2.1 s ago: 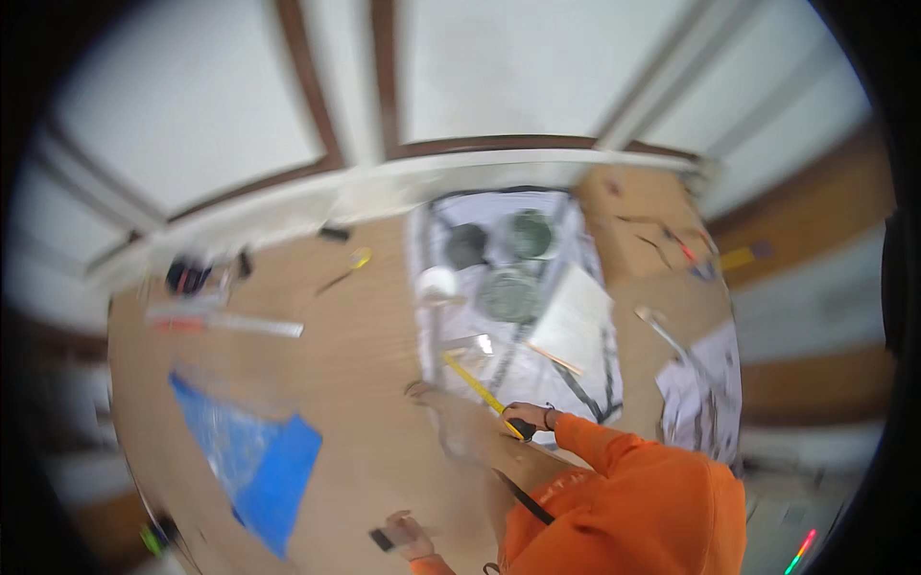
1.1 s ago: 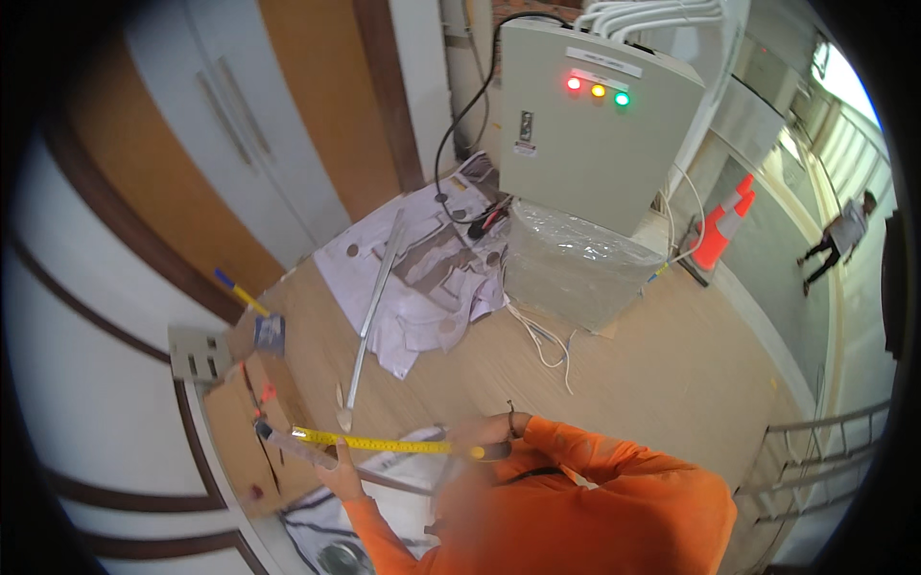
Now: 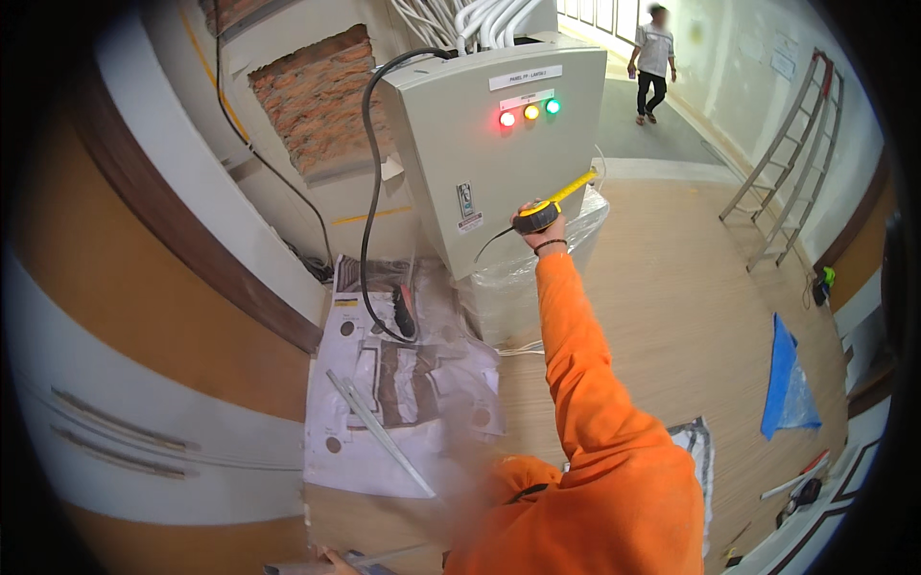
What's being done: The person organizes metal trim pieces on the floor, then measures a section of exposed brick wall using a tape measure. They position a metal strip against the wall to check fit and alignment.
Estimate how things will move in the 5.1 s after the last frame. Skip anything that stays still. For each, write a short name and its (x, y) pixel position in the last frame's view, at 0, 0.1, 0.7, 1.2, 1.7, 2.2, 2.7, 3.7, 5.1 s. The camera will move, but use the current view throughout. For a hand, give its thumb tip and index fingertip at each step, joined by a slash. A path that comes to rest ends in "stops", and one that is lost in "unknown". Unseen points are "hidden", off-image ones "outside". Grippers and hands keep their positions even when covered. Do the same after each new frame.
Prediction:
yellow and black tape measure: (537, 217) (515, 225) (536, 215) (464, 264) (429, 296) (458, 267) (405, 274) (438, 311) (337, 291)
gray rectangular metal tube: (353, 562) (354, 546) (295, 470) (260, 408) (265, 397) (265, 396) (251, 370) (288, 395) (248, 271)
left hand: (315, 542)/(308, 538) (297, 524)/(291, 520) (255, 406)/(252, 401) (258, 378)/(255, 370) (264, 378)/(262, 371) (268, 375)/(267, 367) (268, 361)/(266, 351) (289, 378)/(285, 370) (254, 260)/(252, 262)
right hand: (548, 204)/(540, 200) (528, 212)/(517, 208) (547, 202)/(535, 199) (481, 252)/(470, 247) (447, 285)/(439, 283) (479, 257)/(472, 256) (431, 269)/(424, 266) (462, 301)/(455, 298) (331, 278)/(331, 285)

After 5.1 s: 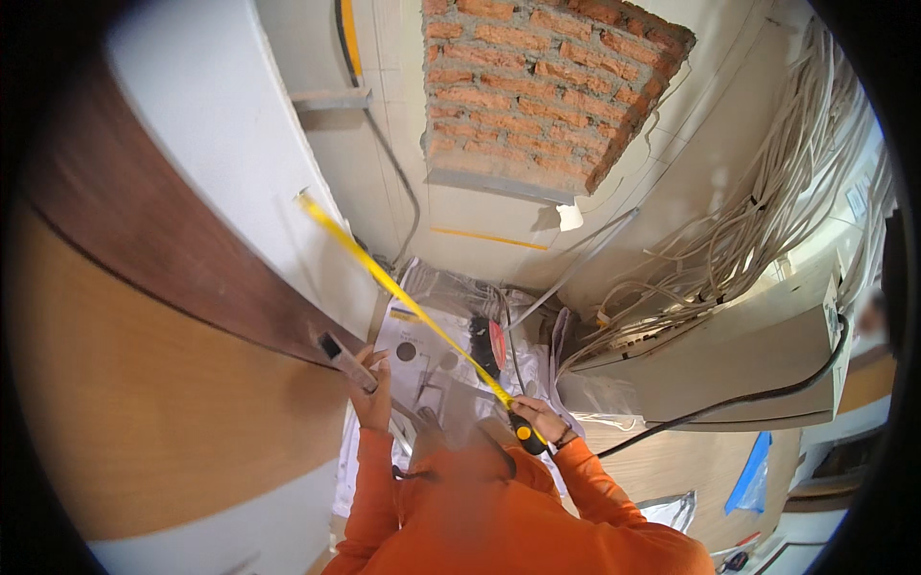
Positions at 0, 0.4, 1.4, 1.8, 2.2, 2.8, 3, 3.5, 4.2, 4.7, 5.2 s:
yellow and black tape measure: (527, 431) (582, 390) (630, 306) (647, 269) (621, 243) (615, 208) (626, 189) (628, 160) (623, 168) stops
gray rectangular metal tube: (371, 382) (376, 272) (432, 217) (460, 172) (467, 149) stops
left hand: (383, 364)/(374, 362) (385, 262)/(378, 257) (444, 206)/(442, 212) (468, 151)/(463, 154) (474, 123)/(466, 124) (461, 115)/(458, 118) (462, 110)/(462, 114) (460, 105)/(462, 110) (460, 106)/(459, 111) (460, 108)/(456, 112) (464, 104)/(466, 112)
right hand: (514, 406)/(507, 410) (565, 373)/(556, 372) (616, 307)/(609, 310) (639, 273)/(630, 280) (629, 237)/(619, 242) (622, 188)/(614, 191) (632, 170)/(629, 179) (635, 147)/(639, 155) stops

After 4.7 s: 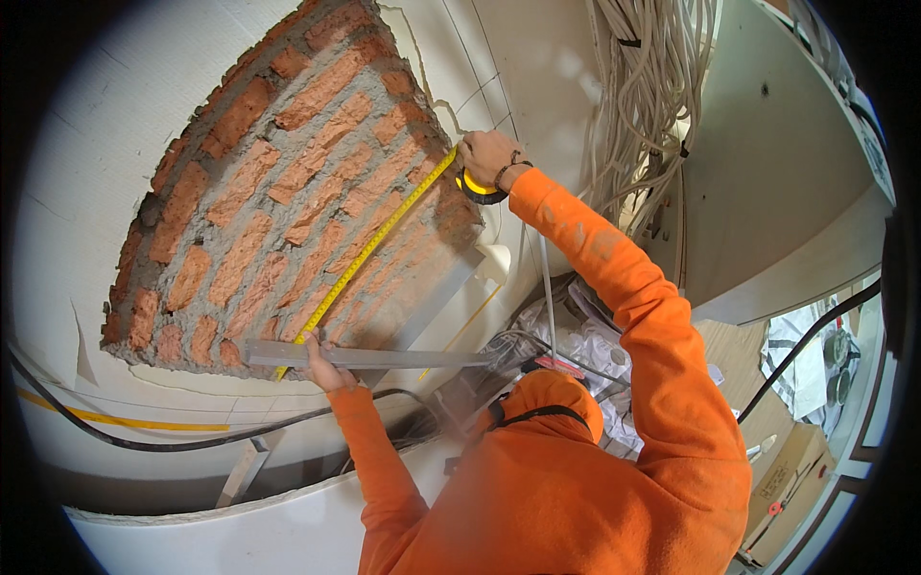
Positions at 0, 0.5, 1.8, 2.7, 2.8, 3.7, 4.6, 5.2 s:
yellow and black tape measure: (481, 184) (479, 185) (465, 186) stops
gray rectangular metal tube: (363, 359) (365, 359) (368, 364) (368, 363) (368, 363) (359, 376) (356, 392) (355, 399)
left hand: (308, 335)/(311, 335) (305, 333)/(316, 330) (296, 336)/(304, 335) (296, 337)/(305, 336) (296, 338)/(305, 336) (278, 362)/(289, 361) (270, 382)/(276, 375) (264, 388)/(270, 380)

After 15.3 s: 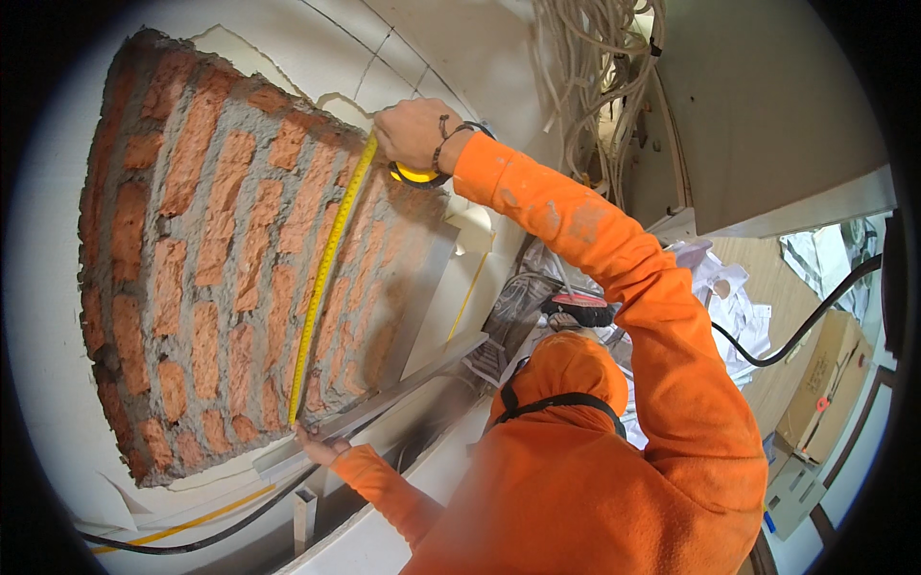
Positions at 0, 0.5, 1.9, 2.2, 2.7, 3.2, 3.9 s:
yellow and black tape measure: (417, 172) (418, 170) (497, 219) (553, 289) (606, 343) (565, 349) (492, 400)
gray rectangular metal tube: (371, 410) (372, 408) (353, 452) (369, 458) (396, 438) (424, 405) (435, 426)
left hand: (294, 425)/(295, 424) (295, 423)/(297, 420) (328, 445)/(329, 452) (339, 451)/(339, 455) (372, 428)/(371, 431) (423, 395)/(422, 396) (434, 411)/(425, 414)
right hand: (389, 138)/(398, 139) (385, 134)/(394, 132) (502, 205)/(493, 183) (570, 261)/(557, 244) (596, 328)/(589, 320) (529, 365)/(521, 361) (452, 406)/(466, 417)

